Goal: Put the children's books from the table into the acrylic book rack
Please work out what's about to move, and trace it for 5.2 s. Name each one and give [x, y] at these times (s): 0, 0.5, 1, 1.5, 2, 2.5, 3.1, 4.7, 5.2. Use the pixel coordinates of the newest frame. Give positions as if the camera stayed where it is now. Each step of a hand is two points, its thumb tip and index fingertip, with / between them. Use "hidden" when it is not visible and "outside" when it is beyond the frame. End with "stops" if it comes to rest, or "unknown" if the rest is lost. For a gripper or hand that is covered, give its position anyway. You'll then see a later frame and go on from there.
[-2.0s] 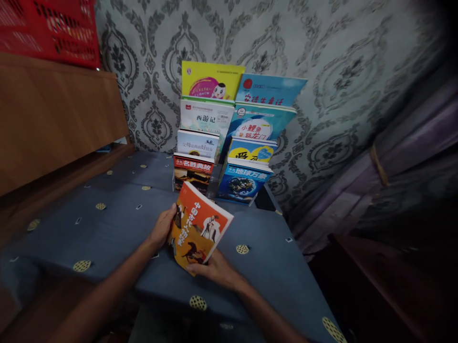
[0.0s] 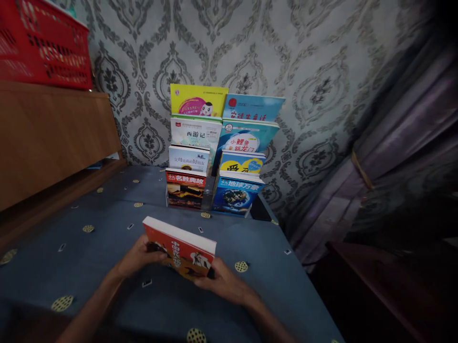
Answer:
orange illustrated children's book: [180, 252] [181, 251] [120, 186] [139, 123] [169, 140] [176, 153] [182, 161] hidden hidden
left hand: [167, 254]/[169, 240] [168, 250]/[172, 241] [121, 194]/[122, 186] [145, 137]/[140, 135] [168, 148]/[162, 144] [169, 157]/[171, 154] [171, 161]/[177, 161] unknown
right hand: [196, 276]/[184, 254] [198, 192]/[211, 180] [196, 188]/[201, 182] [199, 192]/[198, 189] [199, 192]/[198, 189] [198, 192]/[205, 180] [197, 190]/[200, 182] [189, 191]/[198, 189] [189, 193]/[199, 189]

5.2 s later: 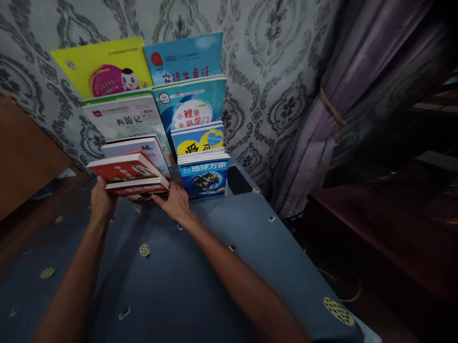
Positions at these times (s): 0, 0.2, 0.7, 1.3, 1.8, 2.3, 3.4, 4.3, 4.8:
dark red book with white title: [140, 193] [140, 193] [143, 193] [151, 190] [151, 191] [149, 189] [145, 192] [150, 189] [151, 189]
right hand: [151, 195]/[164, 185] [151, 195]/[164, 185] [153, 190]/[166, 187] [157, 184]/[166, 186] [158, 189]/[166, 190] [160, 188]/[165, 188] [148, 176]/[150, 164] [155, 172]/[158, 163] [157, 172]/[158, 166]

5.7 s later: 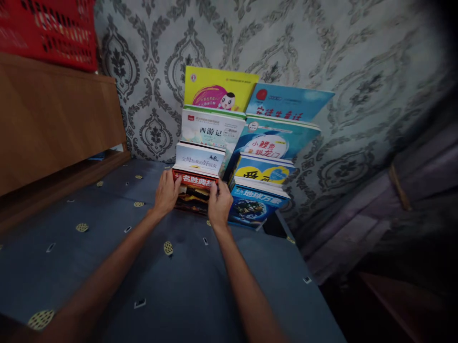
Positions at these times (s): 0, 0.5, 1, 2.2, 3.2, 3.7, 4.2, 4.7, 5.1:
left hand: [180, 176]/[178, 171] [185, 180]/[181, 161] [193, 196]/[190, 174] [176, 199]/[169, 183] [174, 191]/[172, 178] [173, 182]/[175, 169] [173, 180]/[176, 170] [176, 177]/[177, 166] [176, 175]/[179, 165]
right hand: [214, 183]/[211, 175] [194, 235]/[197, 214] [195, 242]/[192, 227] [202, 212]/[209, 197] [201, 207]/[210, 193] [200, 195]/[210, 185] [200, 194]/[209, 186] [207, 181]/[218, 174] [205, 178]/[212, 170]

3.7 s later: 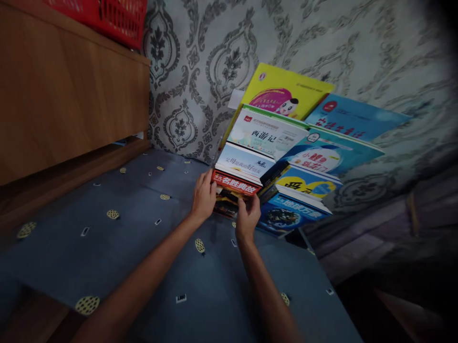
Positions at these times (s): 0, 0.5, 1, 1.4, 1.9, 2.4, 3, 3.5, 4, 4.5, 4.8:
left hand: [214, 182]/[215, 168] [214, 180]/[217, 169] [218, 177]/[217, 165] [218, 175]/[219, 164] [218, 175]/[220, 164] [221, 174]/[218, 161] [221, 173]/[220, 161] [221, 173]/[220, 162] [219, 175]/[216, 162] stops
right hand: [241, 199]/[248, 189] [240, 198]/[247, 190] [254, 187]/[260, 179] [252, 183]/[253, 175] [250, 179]/[250, 174] [251, 179]/[249, 175] [249, 179]/[249, 174] [249, 179]/[251, 173] [249, 181]/[250, 176] [247, 187]/[247, 184] [247, 187]/[247, 185]

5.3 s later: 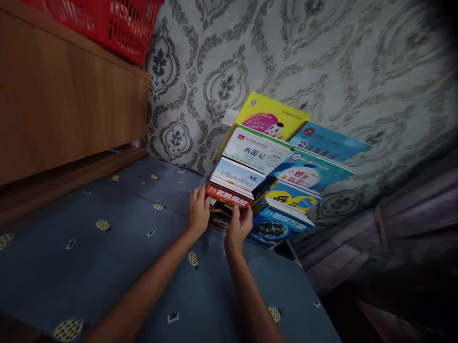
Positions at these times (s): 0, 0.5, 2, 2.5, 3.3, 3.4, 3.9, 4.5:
left hand: [207, 196]/[208, 183] [206, 197]/[208, 186] [204, 195]/[207, 182] [201, 192]/[204, 185] [221, 146]/[222, 145] [226, 145]/[226, 144] [233, 146]/[230, 146] [233, 146]/[232, 145]
right hand: [237, 205]/[242, 199] [233, 211]/[238, 206] [245, 202]/[249, 194] [238, 207]/[240, 200] [277, 174]/[281, 167] [275, 171]/[279, 165] [270, 173]/[273, 164] [262, 175]/[266, 166]

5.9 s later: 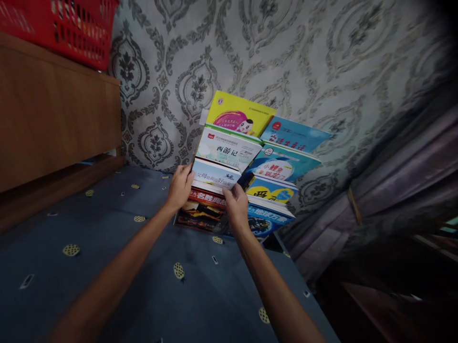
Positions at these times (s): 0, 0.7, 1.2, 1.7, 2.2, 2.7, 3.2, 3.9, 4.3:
left hand: [192, 171]/[196, 163] [193, 174]/[197, 166] [194, 175]/[197, 165] [190, 173]/[192, 165] [186, 180]/[192, 177] [184, 178]/[193, 178] [184, 179]/[193, 179] [185, 177]/[190, 172] [179, 176]/[191, 176]

